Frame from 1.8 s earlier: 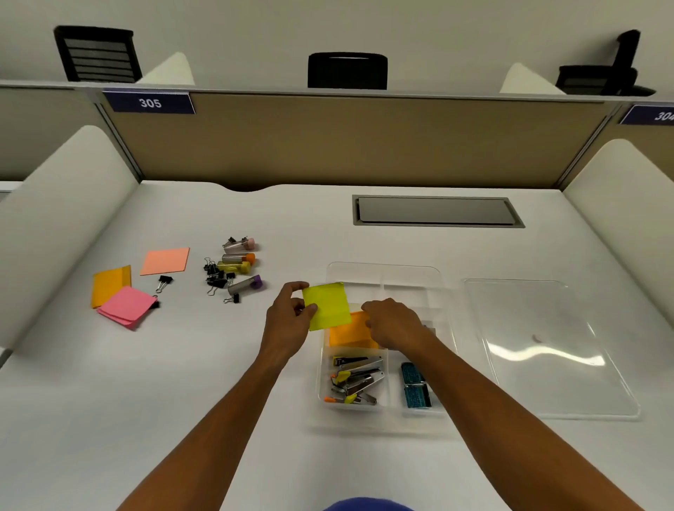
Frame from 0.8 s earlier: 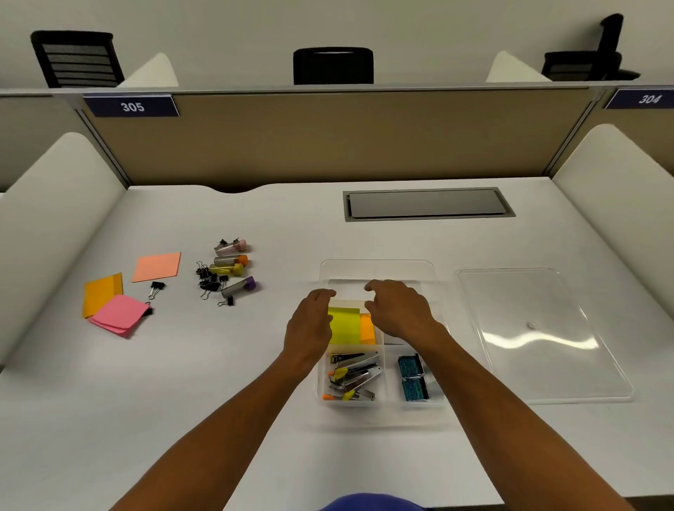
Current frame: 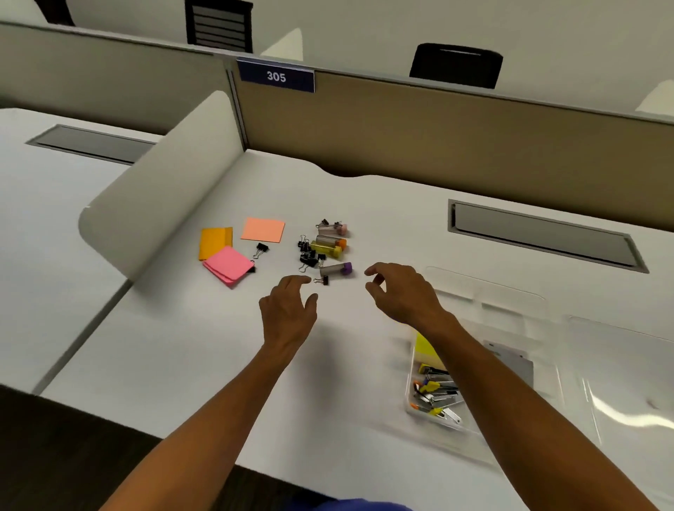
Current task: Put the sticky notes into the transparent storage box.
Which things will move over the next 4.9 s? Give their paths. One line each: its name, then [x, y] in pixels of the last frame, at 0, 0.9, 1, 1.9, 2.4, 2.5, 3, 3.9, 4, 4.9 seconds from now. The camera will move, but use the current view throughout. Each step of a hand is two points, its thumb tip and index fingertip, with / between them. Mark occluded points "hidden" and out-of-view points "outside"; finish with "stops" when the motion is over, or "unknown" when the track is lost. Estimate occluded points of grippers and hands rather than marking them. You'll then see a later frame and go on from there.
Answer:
pink sticky note pad: [229, 266] [229, 266] [229, 266] [223, 264] [216, 260] [212, 258] [224, 248] [354, 286] [372, 295] [448, 324]
peach sticky note pad: [263, 230] [263, 230] [263, 230] [257, 228] [267, 235] [266, 233] [271, 216] [417, 271] [430, 299] [455, 351]
left hand: [314, 295]/[308, 279] [237, 260]/[193, 263] [238, 259]/[192, 264] [238, 273]/[184, 260] [223, 274]/[192, 266] [222, 271]/[194, 263] [215, 249]/[217, 249] [332, 278]/[341, 267] [348, 282]/[357, 272] [429, 301]/[441, 299]
right hand: [370, 281]/[367, 272] [277, 218]/[277, 208] [273, 214]/[273, 203] [257, 239]/[272, 225] [270, 243]/[281, 230] [272, 238]/[276, 228] [282, 217]/[278, 201] [436, 267]/[421, 255] [446, 289]/[431, 278] [500, 336]/[475, 307]

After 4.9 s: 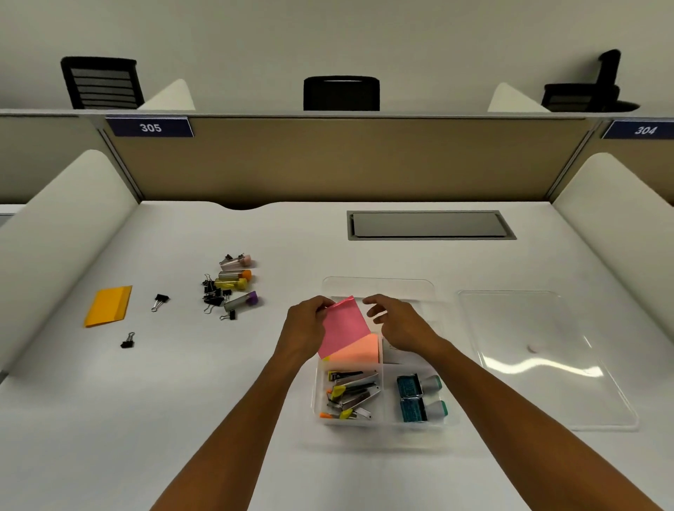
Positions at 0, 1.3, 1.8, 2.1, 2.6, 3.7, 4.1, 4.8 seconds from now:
pink sticky note pad: [342, 327] [366, 345] stops
orange sticky note pad: [108, 306] [108, 306] [108, 306] [108, 306] [113, 302] [202, 271] [311, 312] [351, 345]
purple-capped highlighter: [241, 301] [241, 301] [241, 301] [241, 301] [237, 303] [322, 284] [351, 302] [351, 305]
left hand: [322, 310]/[334, 305] [292, 318]/[293, 307] [182, 317]/[179, 305] [134, 310]/[118, 301] [131, 307]/[89, 309] [183, 275]/[187, 281] [289, 306]/[296, 303] [332, 331]/[342, 317]
right hand: [392, 325]/[368, 304] [339, 309]/[327, 296] [256, 311]/[248, 300] [236, 306]/[231, 296] [247, 304]/[238, 289] [328, 293]/[326, 281] [360, 308]/[357, 299] [357, 308]/[354, 298]

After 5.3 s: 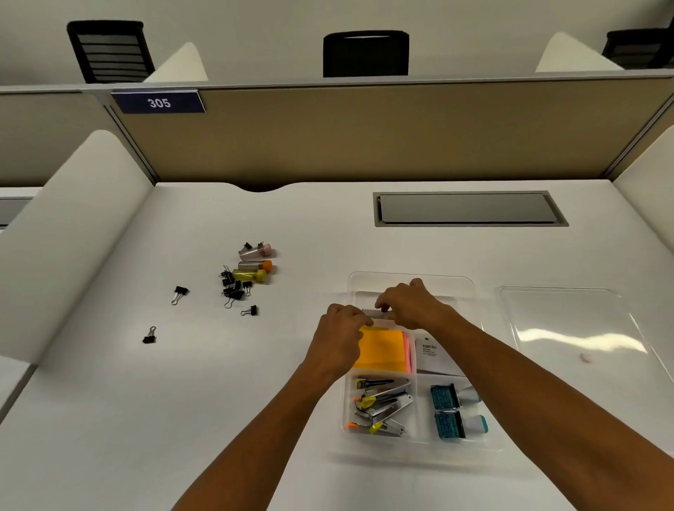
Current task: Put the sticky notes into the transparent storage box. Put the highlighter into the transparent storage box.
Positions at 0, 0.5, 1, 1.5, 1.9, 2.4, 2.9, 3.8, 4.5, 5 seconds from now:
orange-capped highlighter: [256, 266] [256, 266] [256, 266] [256, 266] [253, 264] [270, 260] [323, 247] [382, 307] hidden hidden
yellow highlighter: [251, 276] [251, 276] [251, 276] [251, 276] [260, 278] [263, 274] [287, 259] [377, 289] [383, 297] [378, 297]
left hand: [360, 327]/[369, 314] [314, 321]/[320, 311] [263, 307]/[262, 292] [256, 285]/[254, 267] [249, 287]/[253, 276] [256, 279]/[257, 267] [284, 268]/[286, 256] [369, 290]/[374, 280] [379, 296]/[381, 288] [359, 310]/[368, 302]
right hand: [386, 312]/[377, 302] [369, 298]/[361, 284] [310, 286]/[305, 270] [270, 275]/[265, 257] [269, 275]/[263, 270] [282, 266]/[276, 255] [339, 258]/[334, 241] [394, 308]/[392, 300] [399, 307]/[394, 297] [388, 292]/[381, 285]

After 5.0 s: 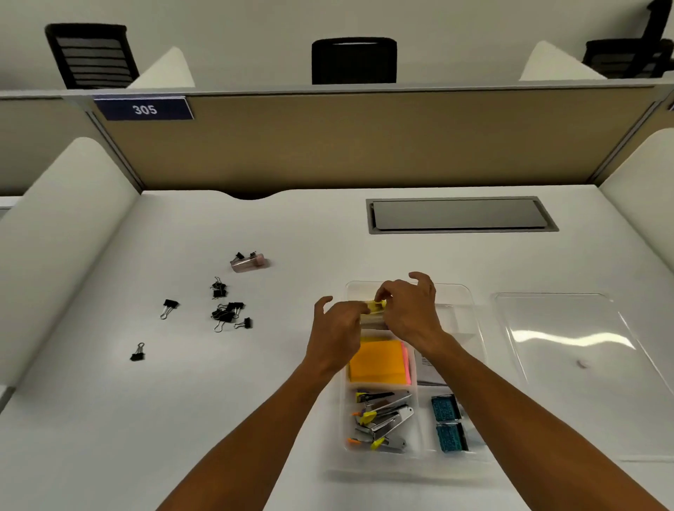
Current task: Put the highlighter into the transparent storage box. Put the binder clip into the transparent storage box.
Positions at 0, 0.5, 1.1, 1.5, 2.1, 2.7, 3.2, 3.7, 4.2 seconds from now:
bunch of black binder clips: [224, 306] [224, 306] [224, 306] [230, 309] [225, 318] [237, 307] [261, 312] [364, 304] [443, 306]
left hand: [355, 321]/[365, 313] [263, 343]/[268, 326] [178, 351]/[139, 342] [199, 313]/[173, 296] [193, 307]/[188, 310] [197, 306]/[182, 325] [219, 293]/[203, 322] [296, 285]/[300, 305] [414, 271]/[418, 288]
right hand: [384, 302]/[377, 295] [295, 323]/[296, 306] [213, 321]/[217, 285] [201, 323]/[212, 275] [203, 313]/[210, 309] [214, 298]/[224, 306] [234, 295]/[241, 306] [347, 283]/[348, 296] [436, 282]/[432, 288]

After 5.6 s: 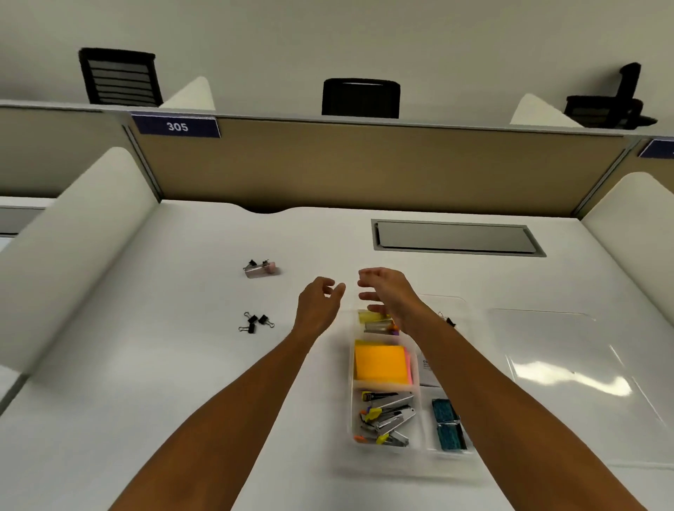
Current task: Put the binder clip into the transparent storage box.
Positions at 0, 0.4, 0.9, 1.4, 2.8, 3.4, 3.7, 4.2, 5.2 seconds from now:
pale pink highlighter: [261, 270] [261, 270] [261, 270] [255, 273] [355, 299] [363, 310] [366, 316] [373, 326] [373, 326]
small bunch of black binder clips: [255, 322] [255, 322] [264, 319] [266, 321] [287, 310] [361, 312] [398, 309] [443, 314] hidden
left hand: [342, 284]/[333, 283] [274, 310]/[255, 304] [271, 326]/[262, 310] [272, 318]/[264, 321] [286, 295]/[291, 299] [354, 296]/[366, 299] [394, 283]/[407, 293] [441, 294]/[449, 289] [332, 296]/[336, 296]
right hand: [362, 275]/[359, 274] [300, 278]/[300, 274] [268, 281]/[270, 267] [260, 287]/[258, 269] [349, 307]/[354, 301] [393, 294]/[380, 305] [430, 298]/[400, 299] [446, 305]/[435, 299] [422, 289]/[414, 288]

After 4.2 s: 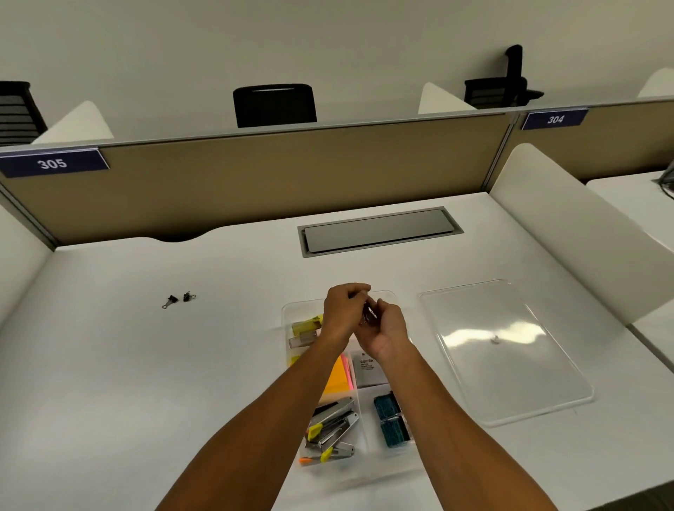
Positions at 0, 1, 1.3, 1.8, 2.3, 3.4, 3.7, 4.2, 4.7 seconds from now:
small black binder clip: [171, 300] [171, 300] [171, 300] [171, 300] [175, 298] [213, 300] [276, 299] [366, 323] hidden
small black binder clip: [187, 297] [187, 297] [187, 297] [187, 297] [188, 295] [269, 274] [342, 283] [383, 315] hidden
left hand: [363, 293]/[371, 286] [256, 319]/[262, 317] [200, 336]/[199, 331] [163, 319]/[145, 307] [174, 300]/[170, 287] [216, 297]/[223, 295] [290, 303]/[290, 297] [361, 329]/[368, 322] [352, 333]/[361, 317]
right hand: [372, 303]/[360, 299] [345, 293]/[339, 292] [278, 291]/[275, 292] [195, 304]/[207, 289] [186, 299]/[190, 286] [259, 280]/[264, 273] [341, 292]/[342, 283] [388, 324]/[384, 311] [387, 340]/[381, 320]

